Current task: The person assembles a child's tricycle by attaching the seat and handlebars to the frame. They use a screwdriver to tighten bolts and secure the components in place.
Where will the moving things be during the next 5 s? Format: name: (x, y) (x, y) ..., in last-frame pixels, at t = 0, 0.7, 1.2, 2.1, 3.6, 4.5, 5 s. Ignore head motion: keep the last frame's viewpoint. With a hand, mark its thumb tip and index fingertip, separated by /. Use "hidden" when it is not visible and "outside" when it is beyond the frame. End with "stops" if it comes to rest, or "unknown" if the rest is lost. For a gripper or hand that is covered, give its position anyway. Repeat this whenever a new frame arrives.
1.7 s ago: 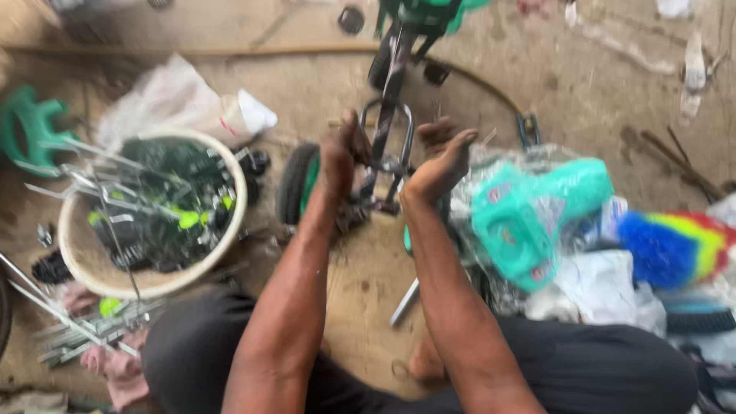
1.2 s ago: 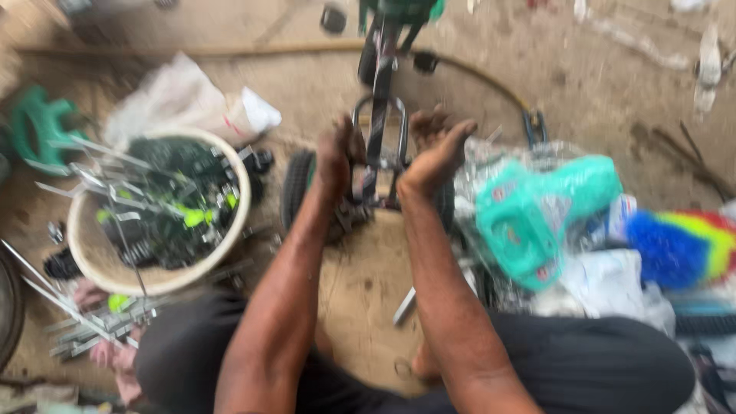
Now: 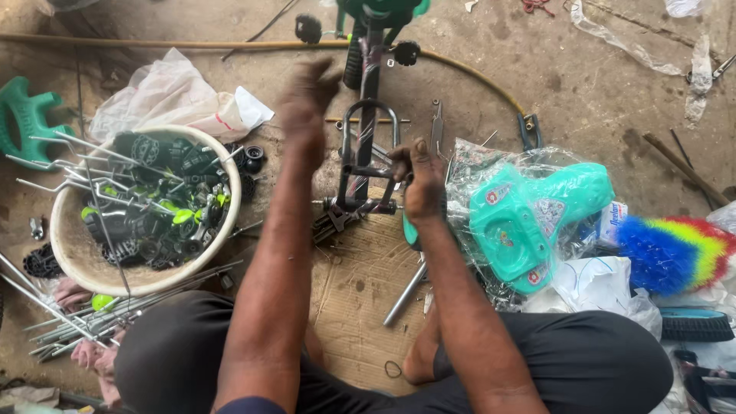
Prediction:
tricycle frame with wheels and handlebar: (368, 106) (373, 104) (373, 88) (360, 102) outside stops
teal plastic-wrapped tricycle seat: (534, 219) (534, 219) (534, 219) (534, 219) (534, 219) (558, 211) (412, 116)
left hand: (308, 88)/(327, 90) (379, 154)/(356, 175) (384, 154)/(381, 158) (385, 160)/(365, 175) (304, 68)/(327, 68) (348, 107)/(346, 106) (220, 111)/(201, 106)
right hand: (432, 148)/(399, 163) (426, 192)/(407, 169) (445, 183)/(458, 145) (485, 206)/(482, 185) (599, 287)/(596, 293) (587, 250)/(599, 253) (516, 193)/(525, 176)

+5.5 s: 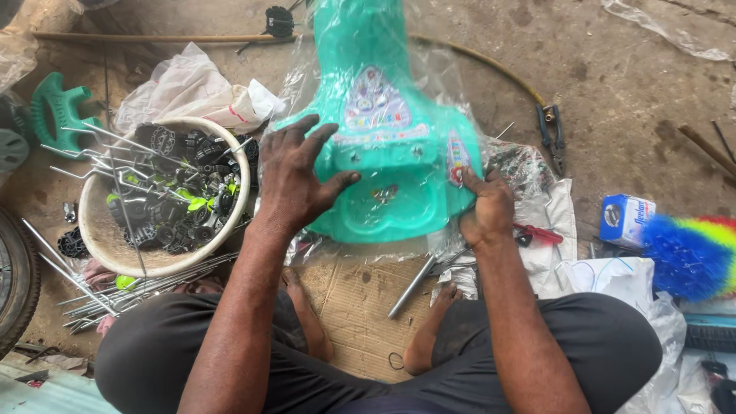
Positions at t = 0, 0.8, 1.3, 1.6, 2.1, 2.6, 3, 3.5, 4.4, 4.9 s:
tricycle frame with wheels and handlebar: (283, 21) (283, 21) (283, 21) (283, 21) (283, 21) (283, 21) (283, 21) (283, 21) (283, 21) (363, 23)
teal plastic-wrapped tricycle seat: (374, 121) (370, 114) (366, 129) (366, 120) (367, 119) (369, 112) (370, 118) (367, 139) (363, 134) (371, 162)
left hand: (353, 179)/(334, 127) (355, 175)/(342, 131) (356, 180)/(344, 139) (357, 180)/(347, 133) (357, 178)/(345, 135) (368, 176)/(352, 131) (367, 173)/(352, 133) (368, 189)/(349, 150) (372, 189)/(355, 167) (373, 198)/(363, 196)
right hand: (467, 168)/(468, 162) (444, 164)/(470, 142) (403, 174)/(407, 128) (402, 175)/(408, 129) (398, 176)/(405, 131) (388, 174)/(403, 125) (387, 172)/(402, 125) (389, 190)/(396, 144) (391, 190)/(386, 167) unknown

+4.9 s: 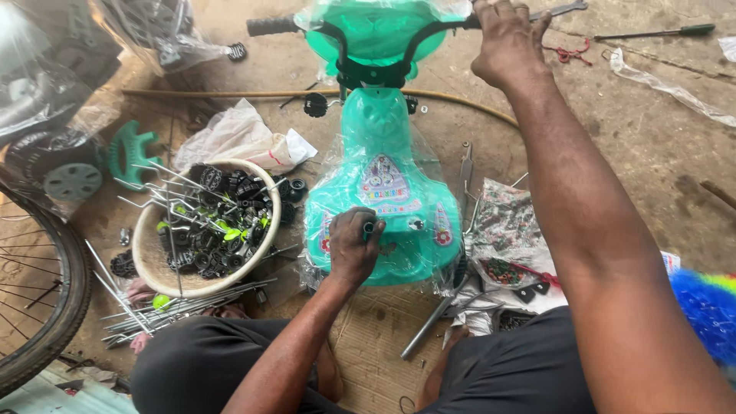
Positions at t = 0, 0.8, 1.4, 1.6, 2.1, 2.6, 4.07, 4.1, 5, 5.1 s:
tricycle frame with wheels and handlebar: (375, 71) (466, 124) (463, 122) (463, 119) (463, 119) (463, 119) (464, 157) (464, 157) (477, 160) (474, 160)
teal plastic-wrapped tricycle seat: (382, 190) (375, 194) (368, 200) (367, 197) (371, 191) (369, 198) (350, 152) (348, 153) (355, 151) (356, 154)
left hand: (382, 223)/(373, 221) (331, 199)/(315, 182) (300, 191)/(280, 174) (275, 199)/(259, 191) (285, 207)/(264, 201) (387, 224)/(378, 201) (322, 125)/(298, 112) (335, 130)/(315, 114) (439, 168)/(450, 154) (439, 170)/(451, 153)

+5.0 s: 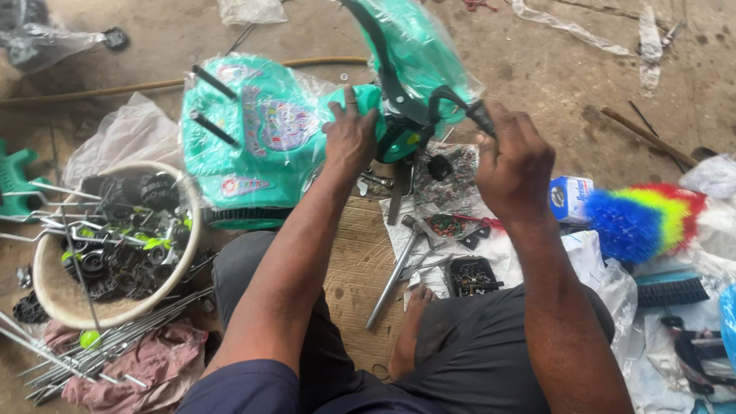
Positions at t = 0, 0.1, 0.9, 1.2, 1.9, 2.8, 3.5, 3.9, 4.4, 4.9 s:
tricycle frame with wheels and handlebar: (400, 115) (398, 116) (405, 114) (408, 115) (400, 117) (425, 123) stops
teal plastic-wrapped tricycle seat: (279, 127) (281, 129) (287, 125) (293, 122) (298, 120) (299, 134) stops
clear plastic bag of bolts: (445, 195) (445, 195) (445, 195) (445, 195) (445, 195) (445, 195) (459, 202) (455, 200) (471, 197) (470, 198)
left hand: (366, 129)/(374, 113) (366, 131)/(375, 112) (360, 130)/(332, 97) (375, 139)/(365, 106) (280, 149)/(263, 126) (405, 222)/(407, 205) (402, 244)/(406, 238) (416, 235)/(422, 231) (446, 212)/(443, 206) (444, 202)/(442, 196)
right hand: (485, 135)/(487, 98) (486, 135)/(485, 99) (480, 135)/(482, 104) (478, 130)/(481, 101) (487, 133)/(484, 107) (520, 205)/(507, 207) (467, 220)/(464, 211) (474, 221)/(468, 212) (473, 221)/(476, 217) (471, 216)/(473, 212)

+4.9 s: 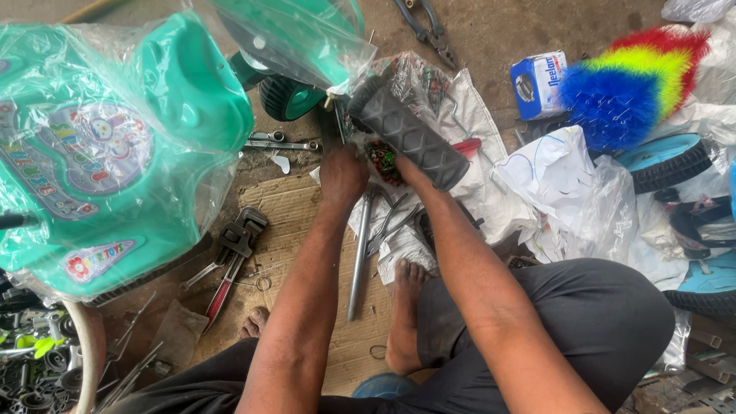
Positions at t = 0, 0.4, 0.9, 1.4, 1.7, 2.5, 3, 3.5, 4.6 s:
left hand: (362, 158)/(357, 151) (354, 163)/(355, 148) (363, 166)/(364, 154) (371, 172)/(373, 155) (364, 168)/(367, 155) (366, 170)/(362, 159) (362, 176)/(363, 164) (374, 176)/(377, 154) (377, 179)/(371, 147)
right hand: (400, 151)/(401, 144) (380, 156)/(379, 151) (402, 158)/(401, 145) (416, 152)/(413, 141) (401, 156)/(398, 146) (410, 170)/(405, 165) (403, 163)/(402, 157) (419, 160)/(417, 152) (409, 159)/(409, 155)

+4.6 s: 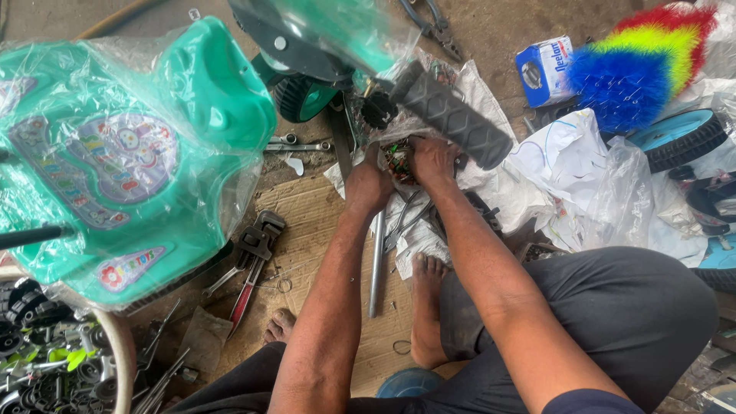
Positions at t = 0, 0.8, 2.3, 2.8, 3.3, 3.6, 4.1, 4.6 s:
clear plastic bag of bolts: (400, 144) (406, 150) (402, 145) (406, 154) (392, 95) (396, 91) stops
left hand: (382, 173)/(374, 141) (391, 169)/(384, 149) (384, 181)/(389, 180) (383, 177)/(385, 165) (363, 152)/(351, 140) (356, 152)/(350, 146) (355, 159)/(355, 150) (361, 173)/(358, 153)
right hand: (413, 150)/(412, 147) (408, 161)/(410, 160) (395, 172)/(391, 171) (404, 143)/(408, 144) (377, 142)/(381, 136) (388, 129)/(392, 123) (398, 114)/(396, 103) (384, 134)/(379, 122)

